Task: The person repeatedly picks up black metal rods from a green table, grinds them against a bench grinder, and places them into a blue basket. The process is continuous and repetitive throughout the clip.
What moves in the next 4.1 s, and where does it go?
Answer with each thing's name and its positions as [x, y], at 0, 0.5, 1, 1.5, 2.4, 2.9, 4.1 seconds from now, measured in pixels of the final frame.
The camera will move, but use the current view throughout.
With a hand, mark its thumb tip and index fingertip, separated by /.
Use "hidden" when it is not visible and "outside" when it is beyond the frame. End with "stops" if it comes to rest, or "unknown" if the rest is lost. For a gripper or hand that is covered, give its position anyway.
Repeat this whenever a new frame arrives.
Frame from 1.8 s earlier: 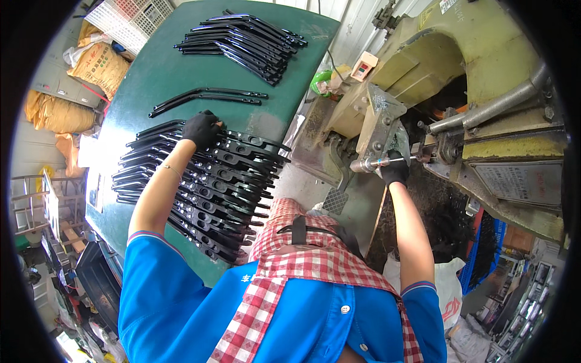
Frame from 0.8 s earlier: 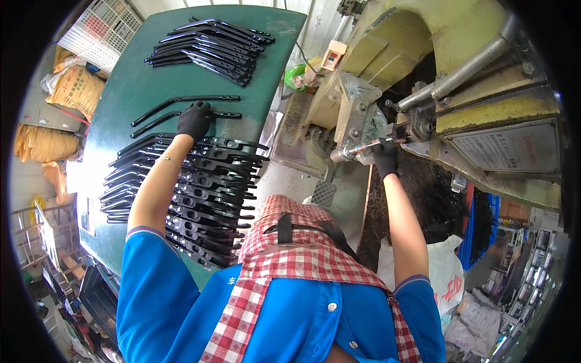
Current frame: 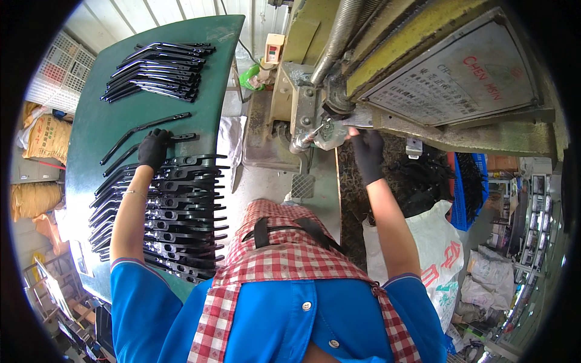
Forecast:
bent black metal rod: [150, 142] [154, 140] [210, 153] [214, 147] [226, 113] [218, 111] [162, 139]
short black hinge head: hidden hidden [339, 170] [330, 167] [336, 135] [335, 129] [295, 134]
left hand: [164, 144]/[168, 137] [173, 139]/[179, 128] [260, 166]/[257, 153] [267, 165]/[259, 154] [276, 131]/[270, 120] [278, 130]/[275, 117] [223, 138]/[231, 131]
right hand: [349, 132]/[355, 126] [404, 167]/[410, 160] [344, 171]/[334, 163] [336, 158]/[343, 164] [340, 128]/[342, 115] [337, 143]/[340, 140] [322, 129]/[331, 124]

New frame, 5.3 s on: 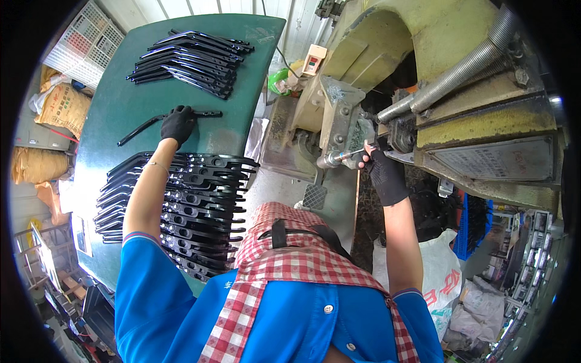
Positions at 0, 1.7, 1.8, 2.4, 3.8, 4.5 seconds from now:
bent black metal rod: [170, 116] [270, 158] [270, 158] [264, 155] [275, 104] [284, 105]
short black hinge head: hidden [372, 188] [373, 188] [357, 184] [378, 153] [379, 171]
left hand: [192, 119]/[191, 112] [315, 176]/[315, 162] [317, 178]/[316, 164] [311, 180]/[309, 168] [321, 135]/[324, 124] [316, 134]/[313, 126]
right hand: [364, 145]/[365, 148] [366, 191]/[371, 175] [364, 195]/[369, 178] [350, 194]/[360, 180] [367, 165]/[379, 157] [341, 204]/[345, 201]

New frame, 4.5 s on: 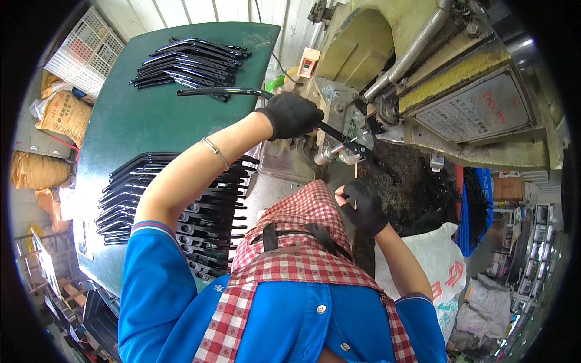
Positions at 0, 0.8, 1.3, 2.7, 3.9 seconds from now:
bent black metal rod: [281, 103] [210, 131] [165, 171] hidden hidden
bundle of black rods with hinged heads: [174, 209] [174, 209] [174, 209] [162, 213] [158, 205]
short black hinge head: [375, 162] [320, 156] [230, 159] hidden hidden
left hand: [312, 130]/[309, 122] [246, 146]/[256, 139] [164, 186]/[168, 173] [157, 257]/[155, 252] [164, 238]/[168, 221]
right hand: [340, 196]/[343, 192] [339, 147]/[348, 148] [360, 140]/[363, 147] [204, 139]/[201, 135] [173, 160]/[177, 175]

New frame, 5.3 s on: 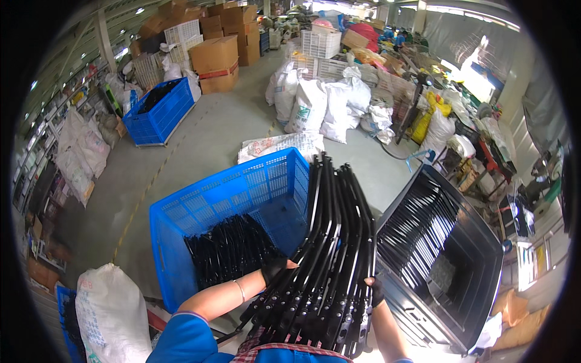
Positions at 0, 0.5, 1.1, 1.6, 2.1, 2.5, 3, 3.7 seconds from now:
bundle of black rods with hinged heads: [327, 259] [288, 243] [290, 232] stops
left hand: [305, 262]/[316, 264] [269, 244]/[279, 244] [272, 223]/[280, 223] [300, 276]/[292, 275] [288, 288]/[284, 287] [288, 268]/[281, 260] [289, 272]/[288, 269] [280, 288]/[276, 283]
right hand: [367, 280]/[349, 270] [319, 242]/[308, 251] [315, 222]/[309, 227] [313, 249]/[310, 236] [305, 284]/[308, 280] [339, 258]/[339, 254] [337, 261]/[340, 263] [335, 264]/[338, 261]

